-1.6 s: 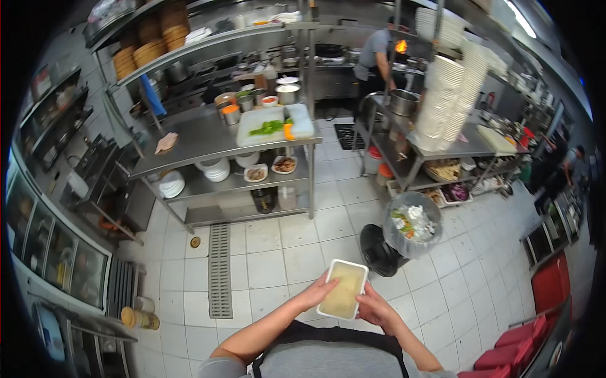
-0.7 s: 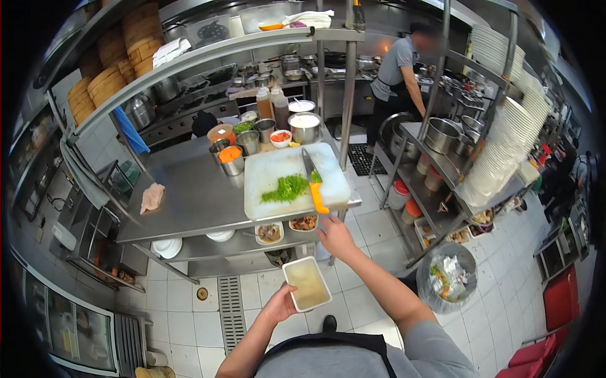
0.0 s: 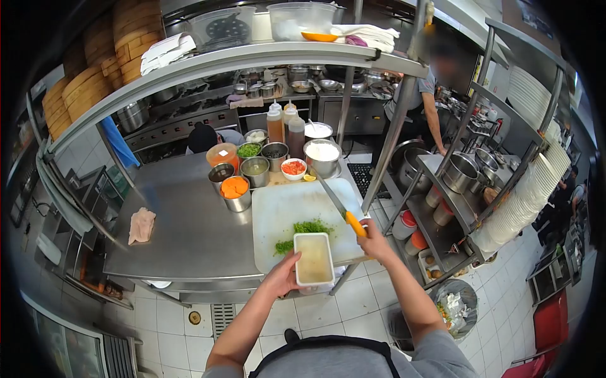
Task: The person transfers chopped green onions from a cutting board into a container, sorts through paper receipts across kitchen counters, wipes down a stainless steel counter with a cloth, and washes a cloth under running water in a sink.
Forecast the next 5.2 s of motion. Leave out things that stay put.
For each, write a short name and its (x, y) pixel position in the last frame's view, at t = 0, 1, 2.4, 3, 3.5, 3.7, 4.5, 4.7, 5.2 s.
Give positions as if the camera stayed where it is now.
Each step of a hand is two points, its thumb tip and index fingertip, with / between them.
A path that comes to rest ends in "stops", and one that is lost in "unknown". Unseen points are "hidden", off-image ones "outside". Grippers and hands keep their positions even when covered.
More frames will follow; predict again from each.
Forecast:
white rectangular plastic container: (313, 259) (309, 216) (299, 210) (353, 251) (321, 290) (315, 283) (318, 278) (322, 278) (325, 283)
chopped green onions: (303, 232) (303, 232) (303, 232) (303, 232) (309, 237) (313, 239) (312, 243) (312, 244) (328, 273)
left hand: (298, 253)/(306, 252) (296, 204)/(309, 210) (285, 202)/(298, 208) (302, 260)/(292, 225) (285, 254)/(306, 214) (294, 251)/(328, 221) (297, 252)/(330, 237) (301, 253)/(332, 239) (334, 265)/(340, 267)
right hand: (358, 239)/(360, 225) (370, 220)/(366, 224) (369, 233)/(364, 218) (361, 250)/(363, 238) (328, 290)/(343, 295) (321, 283)/(336, 292) (326, 276)/(342, 284) (330, 275)/(345, 284) (330, 280)/(345, 282)

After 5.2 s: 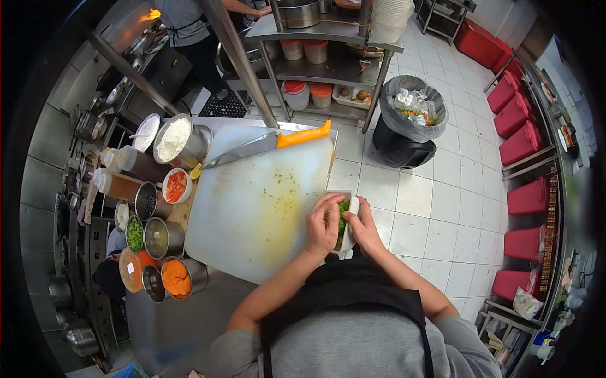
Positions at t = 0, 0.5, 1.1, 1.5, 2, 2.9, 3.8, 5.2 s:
white rectangular plastic container: (345, 221) (338, 215) (342, 204) (336, 227) (335, 226) (335, 228) (407, 217) (520, 183)
chopped green onions: (342, 216) (340, 214) (339, 195) (336, 226) (337, 225) (336, 229) (396, 220) (510, 186)
left hand: (340, 206)/(341, 198) (276, 181)/(278, 171) (333, 205)/(337, 191) (280, 212)/(275, 197) (268, 183)/(261, 169) (284, 241)/(275, 224) (348, 231)/(346, 222) (527, 141)/(526, 140)
right hand: (346, 214)/(353, 197) (348, 205)/(355, 191) (349, 204)/(357, 188) (346, 220)/(352, 203) (345, 219)/(353, 202) (346, 222)/(353, 205) (429, 211)/(416, 195) (530, 183)/(521, 176)

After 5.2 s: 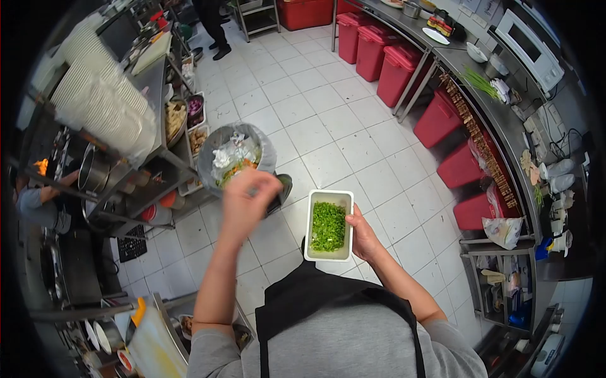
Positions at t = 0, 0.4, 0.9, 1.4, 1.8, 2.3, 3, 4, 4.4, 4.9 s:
white rectangular plastic container: (329, 225) (329, 147) (394, 120) (426, 111) (433, 96) (468, 92) (512, 129) (548, 159) (552, 154) hidden
chopped green onions: (328, 227) (324, 151) (394, 120) (425, 113) (430, 99) (464, 92) (509, 129) (547, 159) (552, 154) hidden
left hand: (276, 185)/(275, 182) (286, 131)/(288, 111) (380, 127)/(379, 123) (423, 103)/(423, 100) (269, 90)/(260, 92) (441, 68)/(435, 70) (503, 117)/(500, 126) (520, 123)/(517, 126) (523, 128)/(520, 132) (525, 123)/(525, 116)
right hand: (347, 215)/(339, 199) (347, 141)/(337, 140) (408, 119)/(405, 114) (439, 110)/(429, 107) (444, 97)/(435, 96) (477, 97)/(468, 94) (519, 130)/(512, 127) (552, 164)/(551, 164) (550, 158)/(549, 160) (519, 119)/(510, 115)

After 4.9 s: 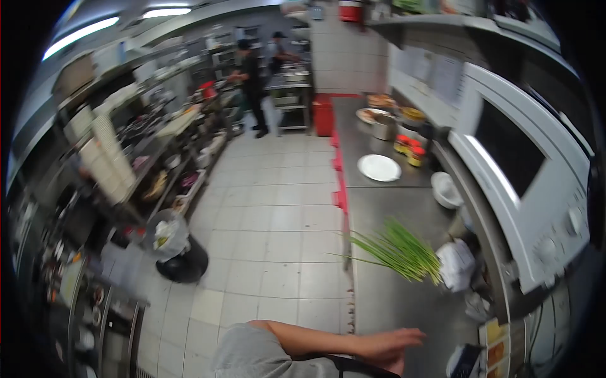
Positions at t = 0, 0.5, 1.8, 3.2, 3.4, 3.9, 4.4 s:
stack of receipts on a spike: hidden hidden hidden (143, 86) (150, 79) (160, 115) (158, 130)
left hand: (402, 356)/(420, 343) (281, 257)/(297, 264) (174, 168)/(171, 171) (140, 80)/(139, 81) (146, 74)/(146, 75) (159, 124)/(160, 125) (153, 143)/(152, 145)
right hand: (394, 344)/(380, 329) (262, 244)/(275, 216) (241, 169)/(243, 168) (222, 140)/(224, 141) (208, 128)/(209, 128) (169, 118)/(168, 121) (161, 136)/(160, 136)

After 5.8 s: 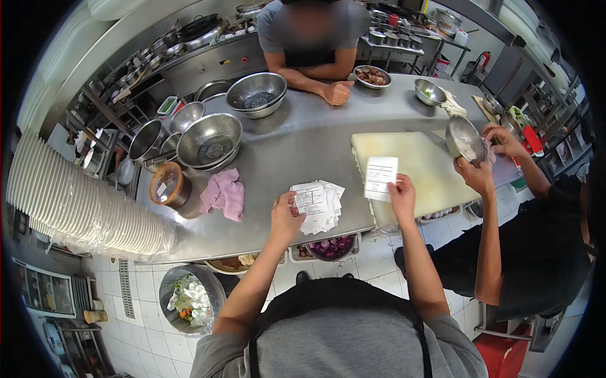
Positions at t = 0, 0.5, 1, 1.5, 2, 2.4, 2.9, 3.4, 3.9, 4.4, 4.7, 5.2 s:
white paper receipt: (381, 179) (393, 184) stops
white paper receipt: (309, 198) (318, 186) (332, 172) (368, 162) (370, 172) (332, 153) (376, 195) (368, 185) (356, 174) (357, 188) (355, 172) (338, 212)
white paper receipt: hidden hidden hidden (316, 179) (312, 175) (341, 177) (377, 191) (372, 184) hidden hidden hidden hidden
white paper receipt: hidden hidden hidden hidden hidden hidden (311, 198) (313, 163) (371, 178) (377, 193) (361, 172) hidden
white paper receipt: hidden hidden hidden hidden hidden hidden hidden hidden hidden (306, 192) (308, 183) (317, 180)
left hand: (304, 216)/(295, 195) (306, 201)/(310, 185) (312, 187)/(311, 170) (304, 189)/(307, 182) (297, 186)/(302, 175) (319, 182)/(324, 171) (312, 211)/(294, 188) (305, 169)/(306, 144) (296, 172)/(292, 164) (290, 199)/(295, 179) (289, 207)/(292, 173) (305, 214)/(302, 171)
right hand: (388, 185)/(392, 177) (336, 196)/(341, 180) (338, 182)/(344, 163) (376, 163)/(372, 156) (379, 174)/(375, 166) (361, 173)/(360, 168) (387, 189)/(389, 177) (380, 179)/(375, 168) (373, 177)/(378, 159) (380, 194)/(380, 186) (355, 191)/(355, 180) (341, 195)/(335, 193)

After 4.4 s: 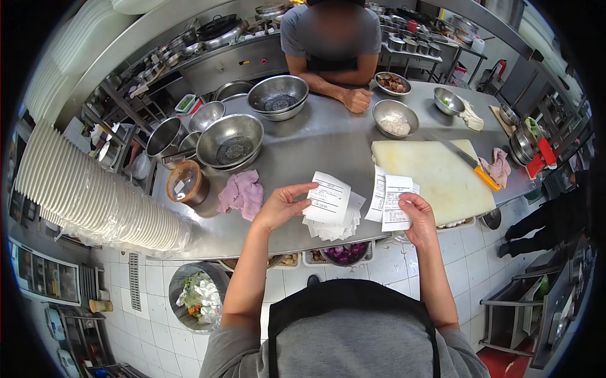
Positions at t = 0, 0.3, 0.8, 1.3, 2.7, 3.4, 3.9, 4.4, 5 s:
white paper receipt: (377, 196) (377, 181) (358, 219) (370, 159) (384, 205) (398, 203) stops
white paper receipt: (397, 202) (382, 181) hidden hidden hidden hidden hidden hidden hidden
white paper receipt: (328, 198) (331, 189) (340, 187) (338, 190) (368, 185) (385, 175) (405, 173) (418, 187) (411, 188)
left hand: (311, 204)/(317, 185) (312, 212)/(315, 179) (327, 220)/(326, 177) (327, 203)/(327, 187) (354, 197)/(361, 184) (368, 173)/(371, 159) (368, 174)/(371, 157) (371, 172)/(372, 155) (321, 219)/(325, 196)
right hand: (400, 203)/(400, 196) (376, 199)/(377, 188) (363, 203)/(357, 200) (359, 201)/(369, 172) (376, 196)/(380, 192) (416, 188)/(428, 176) (416, 177)/(410, 177) (421, 183)/(430, 171) (410, 196)/(429, 174)

